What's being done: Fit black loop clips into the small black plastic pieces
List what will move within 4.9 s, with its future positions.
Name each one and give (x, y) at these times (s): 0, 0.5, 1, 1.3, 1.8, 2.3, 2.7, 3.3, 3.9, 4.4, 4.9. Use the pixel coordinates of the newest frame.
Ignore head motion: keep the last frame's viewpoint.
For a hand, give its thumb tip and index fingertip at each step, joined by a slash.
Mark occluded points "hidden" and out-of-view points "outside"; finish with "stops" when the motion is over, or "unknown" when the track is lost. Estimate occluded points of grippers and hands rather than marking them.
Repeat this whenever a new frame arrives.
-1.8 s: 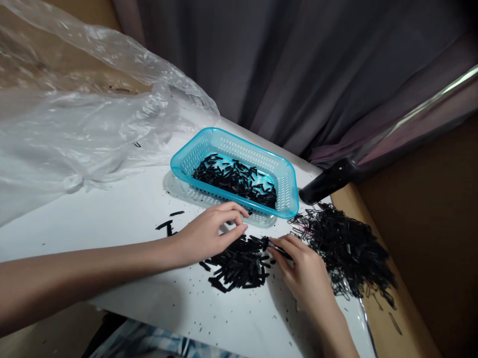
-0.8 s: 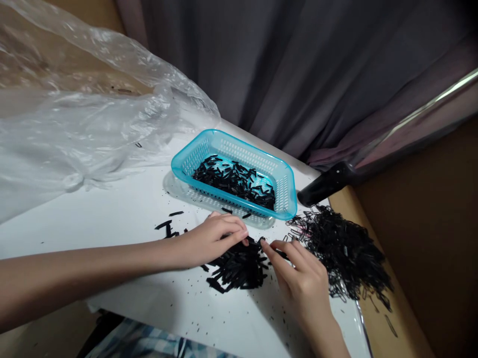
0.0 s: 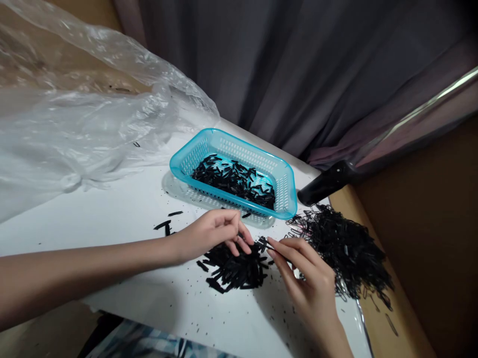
small black plastic piece: hidden (253, 236) (253, 240) (253, 240) (252, 240) (252, 240) (252, 242) (254, 248) stops
left hand: (249, 231)/(232, 239) (256, 241)/(249, 247) (253, 246)/(252, 252) (251, 244)/(253, 252) (251, 245)/(251, 253) (251, 245)/(251, 251) (249, 250)/(251, 254) (252, 252)/(252, 260) stops
right hand: (276, 253)/(265, 241) (279, 257)/(268, 244) (275, 259)/(263, 246) (276, 259)/(265, 246) (277, 260)/(266, 248) (277, 261)/(266, 247) (276, 261)/(263, 250) (280, 267)/(269, 257) stops

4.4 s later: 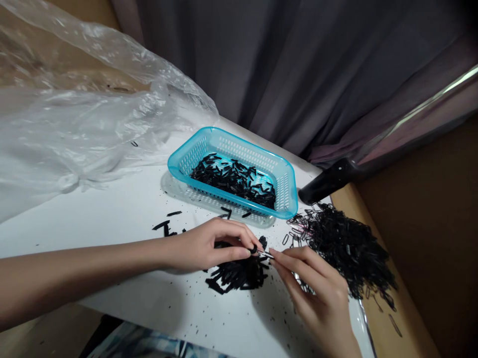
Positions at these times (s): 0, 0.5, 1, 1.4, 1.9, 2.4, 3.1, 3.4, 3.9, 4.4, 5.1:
black tweezers: (278, 259) (278, 259) (277, 262) (277, 265) (280, 260) (277, 263) (289, 264) (286, 265) (294, 257) (287, 257) (294, 251)
small black plastic piece: (253, 250) (253, 249) (252, 253) (253, 256) (253, 252) (252, 254) (254, 262) (253, 259) hidden hidden hidden
left hand: (253, 255)/(252, 262) (253, 255)/(251, 262) (252, 256)/(252, 265) (256, 259)/(252, 267) (254, 257)/(247, 266) (252, 256)/(246, 264) (253, 267)/(244, 273) (250, 261)/(243, 268) (248, 214)/(243, 226) (248, 212)/(246, 212) (208, 208)/(204, 212)
right hand: (281, 266)/(268, 252) (281, 266)/(268, 255) (283, 266)/(266, 260) (278, 271)/(265, 265) (281, 264)/(272, 253) (279, 270)/(266, 258) (282, 264)/(274, 259) (286, 269)/(272, 257) (292, 257)/(282, 245) (279, 253)/(273, 249) (284, 247)/(278, 242)

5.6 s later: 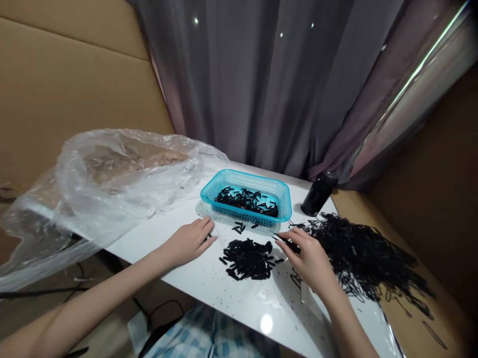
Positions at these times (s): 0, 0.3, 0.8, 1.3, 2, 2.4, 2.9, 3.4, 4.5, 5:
small bunch of black plastic pieces: (205, 237) (203, 227) (220, 201) hidden hidden hidden hidden hidden hidden hidden
small black plastic piece: (239, 225) (239, 225) (239, 225) (239, 225) (240, 224) (249, 205) hidden hidden hidden hidden
left hand: (216, 238)/(211, 235) (211, 225)/(209, 226) (226, 203)/(220, 212) (247, 212)/(245, 214) (243, 228)/(243, 231) (250, 208)/(253, 210) (246, 228)/(242, 230) (257, 229)/(257, 228) (235, 207)/(234, 210) (247, 204)/(245, 203)

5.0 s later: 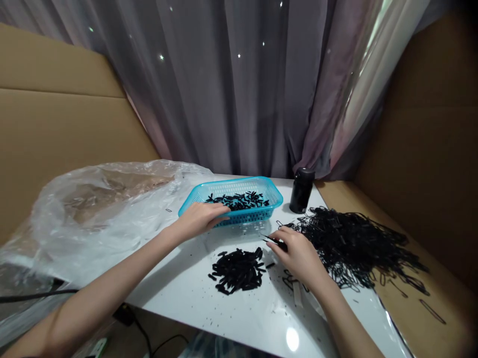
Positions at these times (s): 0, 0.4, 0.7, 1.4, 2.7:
blue plastic basket: (232, 200) (223, 192) (230, 197) (223, 199) (217, 267)
black tweezers: (277, 244) (278, 243) (273, 249) (267, 255) hidden
left hand: (228, 214)/(227, 213) (218, 210)/(215, 215) (214, 222)/(215, 223) (214, 225)/(217, 224) (168, 295)/(180, 294)
right hand: (271, 240)/(268, 243) (271, 240)/(269, 244) (266, 247)/(263, 249) (259, 256)/(255, 253) (225, 298)/(207, 292)

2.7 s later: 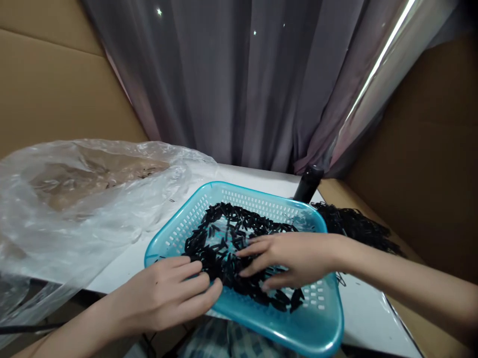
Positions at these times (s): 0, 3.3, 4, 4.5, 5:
right hand: (265, 291)/(243, 286) (237, 311)/(245, 303) (303, 357)/outside outside (288, 291)/(277, 292)

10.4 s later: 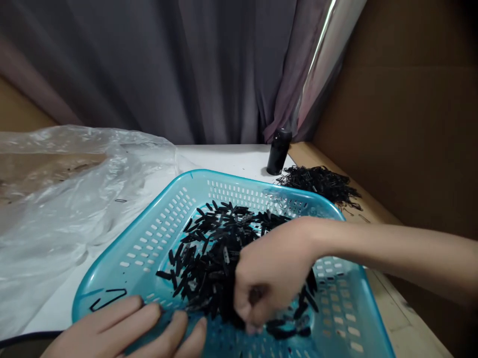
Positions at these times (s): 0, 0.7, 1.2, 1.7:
blue plastic basket: hidden hidden (149, 163) (215, 165)
right hand: (258, 333)/(281, 329) (217, 248)/(220, 251) (277, 150)/(279, 166) (269, 207)/(271, 211)

